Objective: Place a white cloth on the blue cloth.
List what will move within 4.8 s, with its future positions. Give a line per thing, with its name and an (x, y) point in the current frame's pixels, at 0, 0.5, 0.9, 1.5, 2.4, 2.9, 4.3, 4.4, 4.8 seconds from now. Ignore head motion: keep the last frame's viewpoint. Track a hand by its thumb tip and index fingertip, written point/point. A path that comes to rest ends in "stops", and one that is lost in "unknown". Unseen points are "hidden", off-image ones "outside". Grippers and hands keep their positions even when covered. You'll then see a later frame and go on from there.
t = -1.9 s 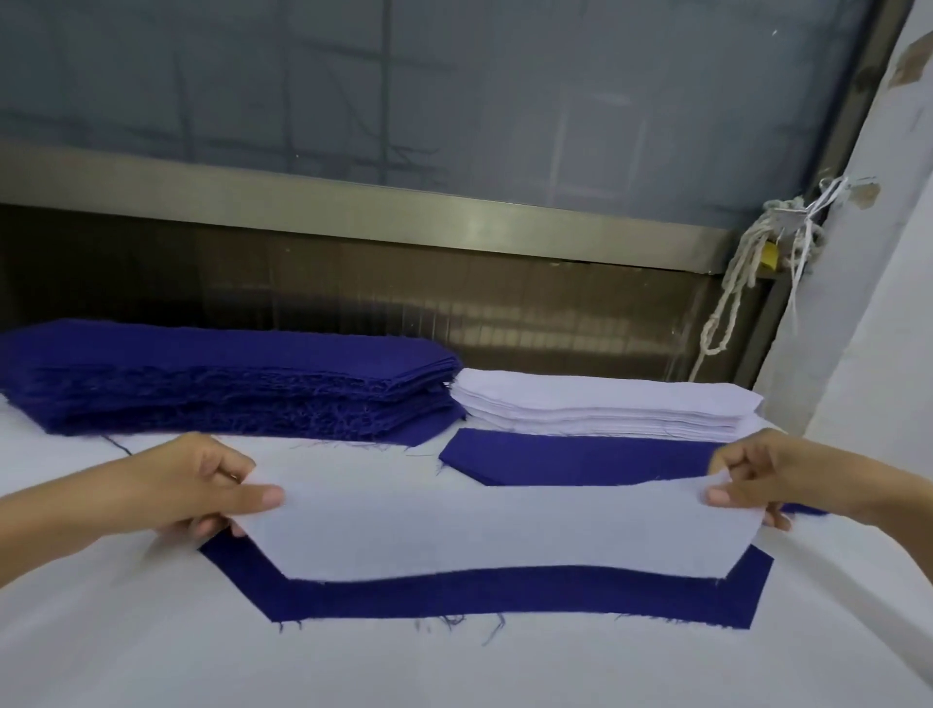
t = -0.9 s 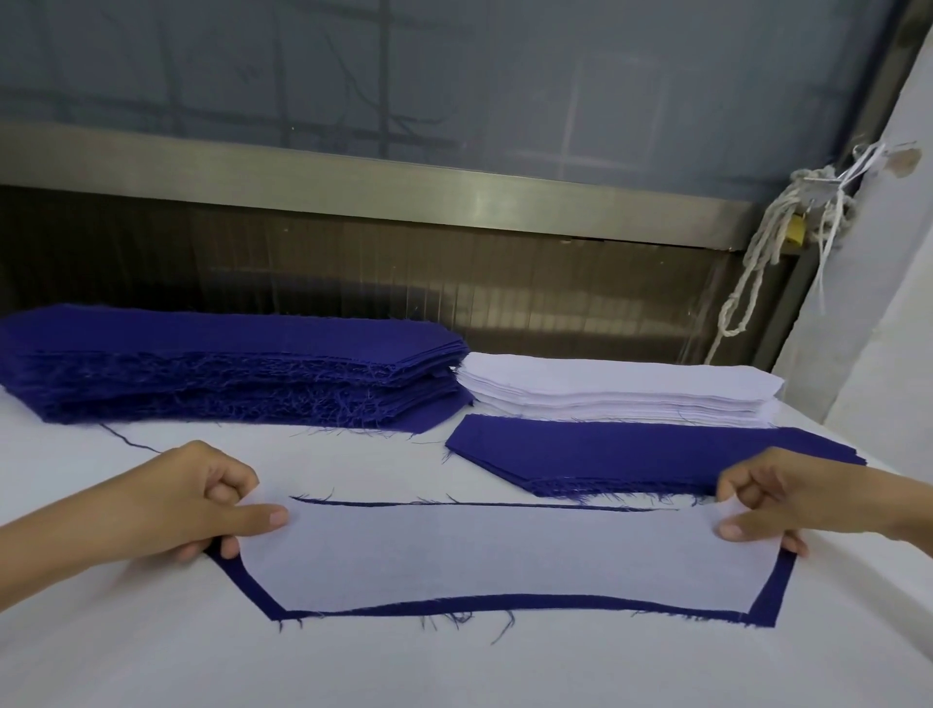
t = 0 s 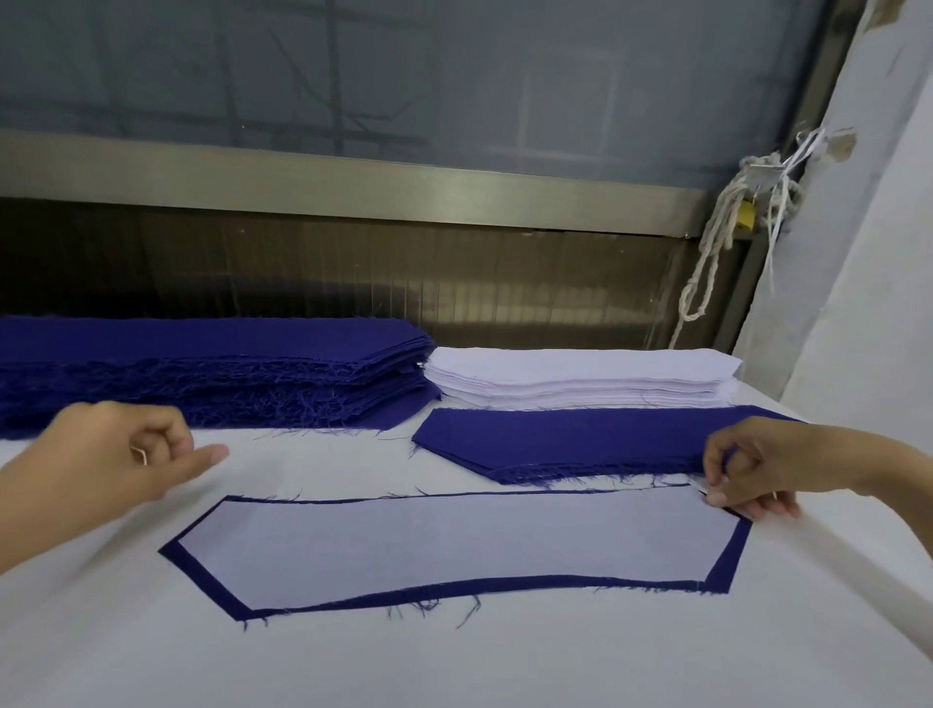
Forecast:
white cloth piece: (583, 365) (583, 365) (583, 365) (574, 364) (586, 350) (531, 347) (473, 542) stops
left hand: (211, 463)/(180, 464) (398, 352)/(401, 350) (457, 341)/(457, 345) (463, 348)/(454, 346) (466, 329)/(457, 322) (362, 299)/(362, 312) (234, 515)/(218, 506) (234, 514)/(218, 502) (206, 504)/(162, 500)
right hand: (707, 499)/(724, 493) (720, 363)/(718, 373) (722, 347)/(723, 362) (713, 354)/(712, 354) (746, 340)/(748, 337) (714, 347)/(712, 354) (690, 507)/(709, 503) (690, 507)/(709, 503) (703, 508)/(735, 497)

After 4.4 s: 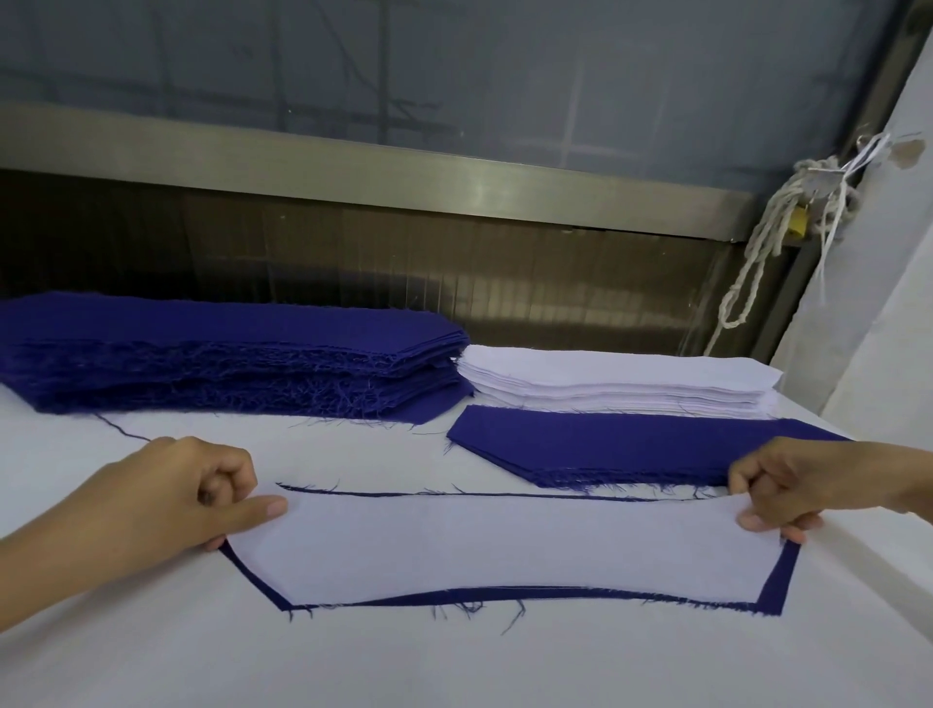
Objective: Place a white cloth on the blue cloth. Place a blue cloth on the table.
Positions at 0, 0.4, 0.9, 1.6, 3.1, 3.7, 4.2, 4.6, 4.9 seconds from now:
blue cloth piece: (233, 324) (233, 324) (233, 324) (233, 324) (244, 323) (253, 308) (374, 322) (477, 446) (501, 539)
left hand: (276, 501)/(257, 487) (250, 490)/(202, 482) (197, 311)/(184, 299) (187, 308)/(174, 302) (163, 312)/(158, 306) (100, 286)/(104, 267) (179, 265)/(199, 271) (247, 399)/(255, 417) (261, 487)/(251, 511)
right hand: (735, 522)/(754, 519) (745, 523)/(778, 514) (537, 376)/(542, 388) (424, 317)/(437, 336) (429, 303)/(427, 300) (445, 293)/(441, 287) (612, 320)/(606, 321) (717, 408)/(726, 422) (723, 484)/(729, 493)

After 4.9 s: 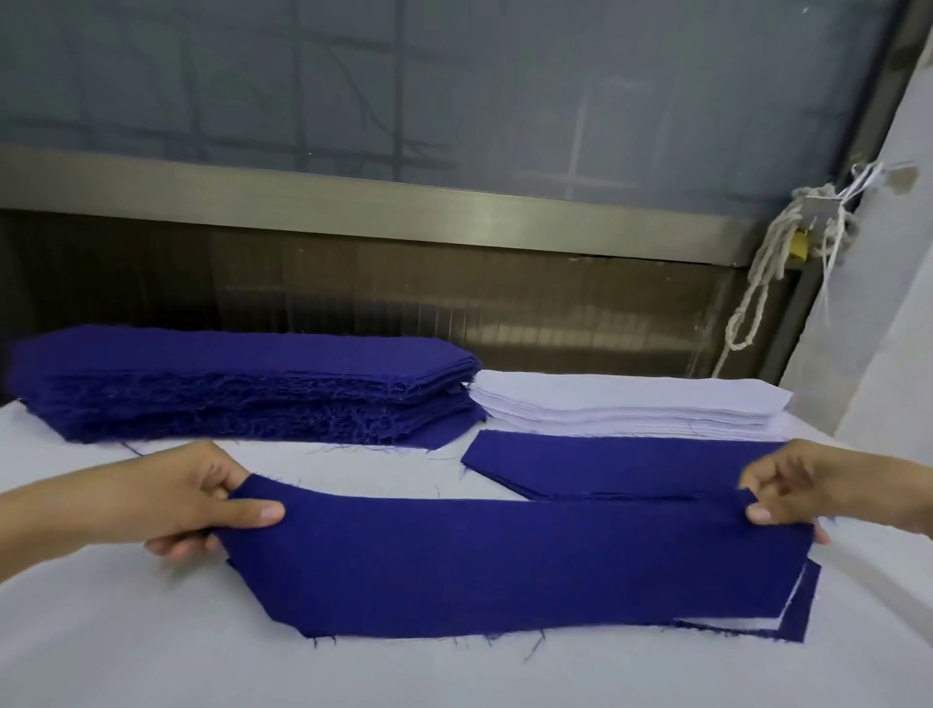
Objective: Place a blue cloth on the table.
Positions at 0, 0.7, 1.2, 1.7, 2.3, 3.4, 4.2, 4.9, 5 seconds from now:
blue cloth piece: (518, 565) (523, 578) (519, 576) (516, 577) (522, 576) (548, 492) (650, 460) stops
left hand: (284, 514)/(272, 538) (304, 526)/(265, 563) (297, 529)/(229, 557) (276, 510)/(241, 511) (315, 556)/(272, 547) (317, 504)/(323, 487) (509, 424)/(494, 427) (485, 433)/(480, 449) (482, 422)/(474, 446)
right hand: (738, 507)/(744, 517) (731, 514)/(727, 526) (738, 527)/(740, 528) (753, 504)/(784, 529) (734, 540)/(722, 530) (785, 466)/(774, 476) (833, 456)/(870, 467) (842, 467)/(886, 482) (851, 472)/(891, 487)

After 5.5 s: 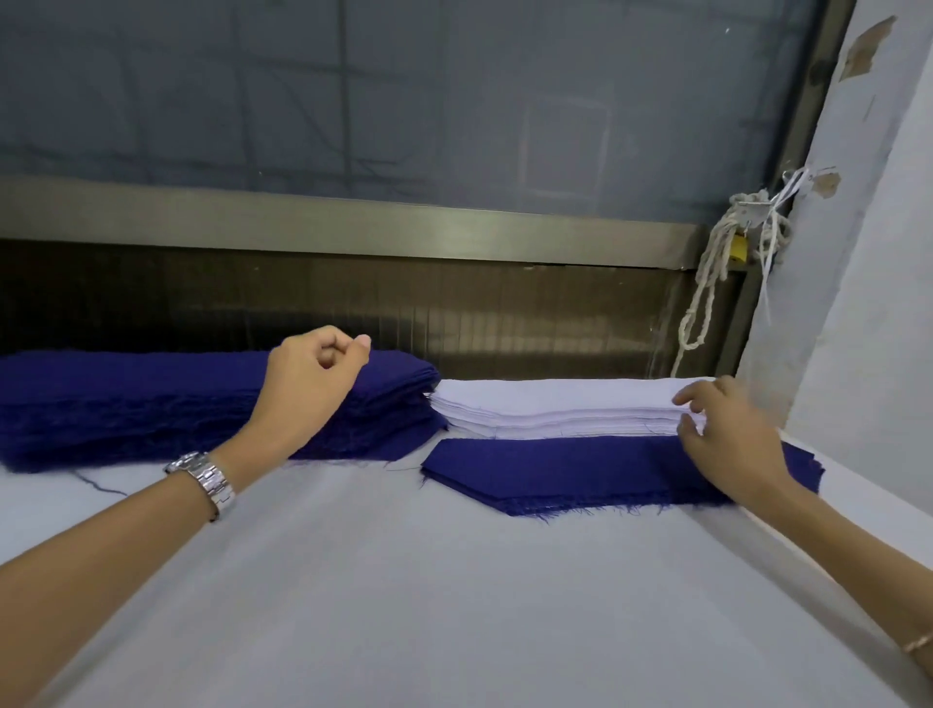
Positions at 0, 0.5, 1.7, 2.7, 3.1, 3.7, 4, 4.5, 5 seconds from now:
blue cloth piece: (211, 372) (211, 372) (219, 371) (216, 374) (225, 360) (250, 319) (348, 339) (486, 528) (503, 578)
left hand: (366, 338)/(365, 366) (133, 301)/(137, 302) (19, 368)/(23, 374) (19, 363)/(6, 349) (22, 371)/(53, 314) (67, 286)/(63, 272) (160, 280)/(175, 290) (286, 480)/(287, 493) (302, 553)/(269, 555)
right hand: (680, 419)/(676, 403) (455, 362)/(449, 373) (398, 361)/(414, 360) (399, 330)/(407, 337) (412, 330)/(414, 332) (478, 301)/(473, 294) (575, 333)/(574, 331) (712, 479)/(728, 476) (728, 536)/(752, 519)

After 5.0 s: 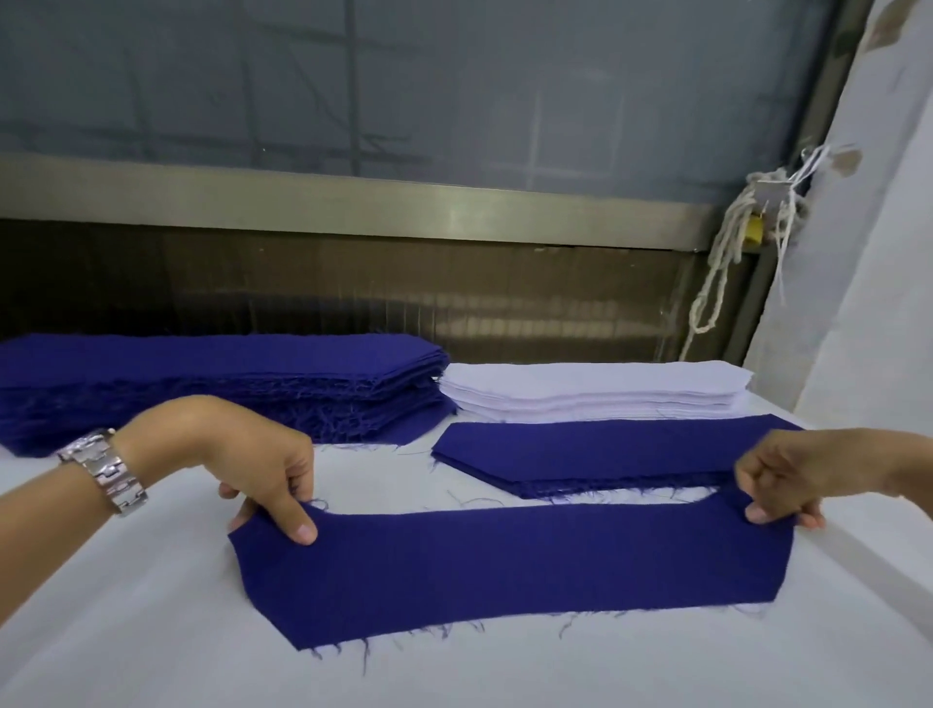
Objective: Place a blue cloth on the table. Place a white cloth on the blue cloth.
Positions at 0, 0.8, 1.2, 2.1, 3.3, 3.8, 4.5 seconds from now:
white cloth piece: (595, 378) (595, 378) (595, 378) (592, 378) (583, 353) (519, 512) (512, 559)
left hand: (315, 536)/(282, 538) (476, 366)/(473, 362) (484, 358)/(469, 355) (479, 366)/(476, 357) (430, 307)/(433, 312) (311, 481)/(300, 493) (293, 535)/(245, 555)
right hand: (741, 519)/(765, 501) (746, 400)/(776, 428) (746, 368)/(743, 381) (748, 365)/(747, 340) (761, 354)/(761, 358) (747, 491)/(752, 500) (736, 531)/(756, 527)

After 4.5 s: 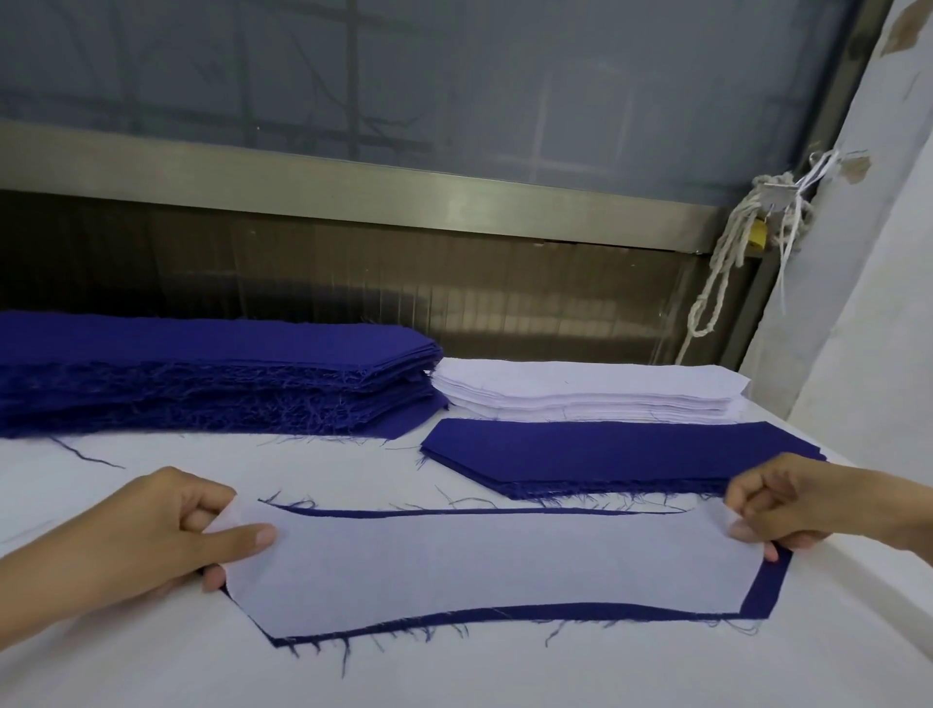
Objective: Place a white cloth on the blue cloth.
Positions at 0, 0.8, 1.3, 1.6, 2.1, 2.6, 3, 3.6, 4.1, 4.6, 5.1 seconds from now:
white cloth piece: (590, 380) (590, 380) (590, 380) (590, 380) (590, 380) (590, 380) (588, 376) (592, 375) (601, 352) (513, 456) (496, 556)
left hand: (273, 530)/(223, 547) (280, 530)/(192, 556) (265, 532)/(221, 533) (238, 501)/(211, 491) (421, 368)/(424, 355) (473, 353)/(460, 353) (474, 357)/(460, 357) (467, 359)/(469, 346) (445, 305)/(443, 310) (305, 413)/(299, 444) (257, 521)/(192, 536)
right hand: (727, 541)/(747, 536) (724, 529)/(739, 530) (744, 552)/(746, 524) (764, 535)/(756, 517) (733, 381)/(732, 393) (729, 370)/(730, 379) (730, 368)/(726, 370) (749, 380)/(737, 374) (756, 345)/(753, 347) (720, 437)/(734, 446) (711, 508)/(720, 512)

